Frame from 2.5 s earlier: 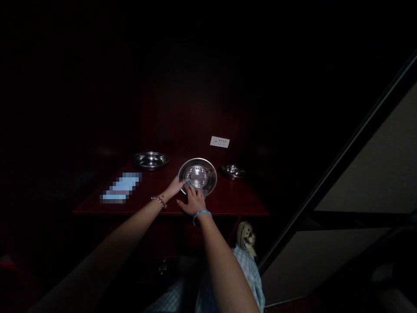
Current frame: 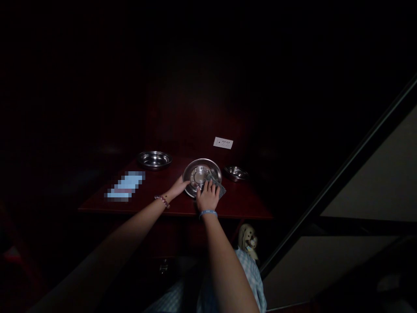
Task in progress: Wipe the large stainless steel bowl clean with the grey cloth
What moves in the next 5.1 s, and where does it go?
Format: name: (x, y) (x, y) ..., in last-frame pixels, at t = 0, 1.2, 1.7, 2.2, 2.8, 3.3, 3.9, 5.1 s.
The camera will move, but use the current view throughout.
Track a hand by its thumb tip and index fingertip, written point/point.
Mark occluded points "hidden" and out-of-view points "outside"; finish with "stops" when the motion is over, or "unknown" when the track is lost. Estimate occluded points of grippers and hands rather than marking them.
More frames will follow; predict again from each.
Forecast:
grey cloth: (213, 188) (195, 183) (196, 187) (200, 180) (211, 177) (196, 189) (188, 184) (193, 182)
left hand: (191, 181)/(193, 171) (187, 170)/(189, 172) (186, 169)/(188, 169) (191, 172)/(193, 174) (189, 171)/(192, 169) (187, 169)/(189, 168) (183, 166)/(185, 169) (189, 172)/(191, 175)
right hand: (199, 187)/(207, 181) (186, 186)/(184, 181) (188, 186)/(188, 190) (189, 186)/(189, 177) (200, 185)/(207, 175) (187, 190)/(193, 190) (183, 198)/(182, 183) (187, 191)/(186, 180)

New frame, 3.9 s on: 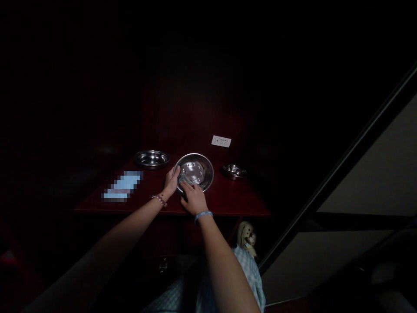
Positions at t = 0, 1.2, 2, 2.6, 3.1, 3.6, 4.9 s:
grey cloth: (186, 183) (191, 181) (211, 184) (207, 189) (209, 191) stops
left hand: (180, 166)/(183, 168) (187, 171)/(189, 174) (183, 166)/(186, 167) (187, 168)/(189, 172) stops
right hand: (181, 197)/(180, 182) (185, 190)/(184, 179) (201, 189)/(199, 183) (194, 188)/(193, 186) (197, 191)/(196, 186) (193, 191)/(195, 187) (193, 192)/(196, 188)

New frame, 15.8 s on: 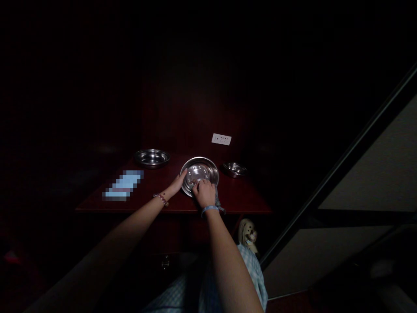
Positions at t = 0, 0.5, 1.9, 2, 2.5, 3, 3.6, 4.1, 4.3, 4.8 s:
grey cloth: (215, 194) (207, 192) (202, 193) (202, 193) (202, 192) (195, 188) (195, 186) (214, 187) (214, 187) (210, 193)
right hand: (196, 184)/(197, 184) (198, 185)/(199, 185) (207, 183)/(206, 193) (207, 183)/(207, 193) (200, 190)/(198, 186) (185, 196)/(188, 185) (188, 195)/(188, 185) (197, 191)/(202, 183) (198, 191)/(204, 183) (191, 193)/(199, 185)

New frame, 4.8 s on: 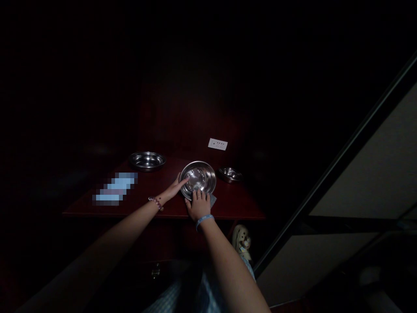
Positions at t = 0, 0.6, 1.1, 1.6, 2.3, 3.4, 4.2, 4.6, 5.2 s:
grey cloth: (205, 197) (198, 194) (198, 195) (193, 192) (190, 192) (208, 195) (210, 194) (209, 195) (206, 198)
left hand: (189, 176)/(189, 171) (193, 182)/(193, 177) (192, 184)/(188, 173) (193, 186)/(193, 179) (191, 183)/(191, 177) (190, 184)/(191, 175) stops
right hand: (186, 198)/(194, 189) (181, 199)/(186, 189) (179, 201)/(185, 190) (177, 201)/(184, 189) (181, 198)/(184, 189) (192, 194)/(195, 195) (196, 196)/(200, 189) (195, 196)/(198, 189) (187, 197)/(194, 190)

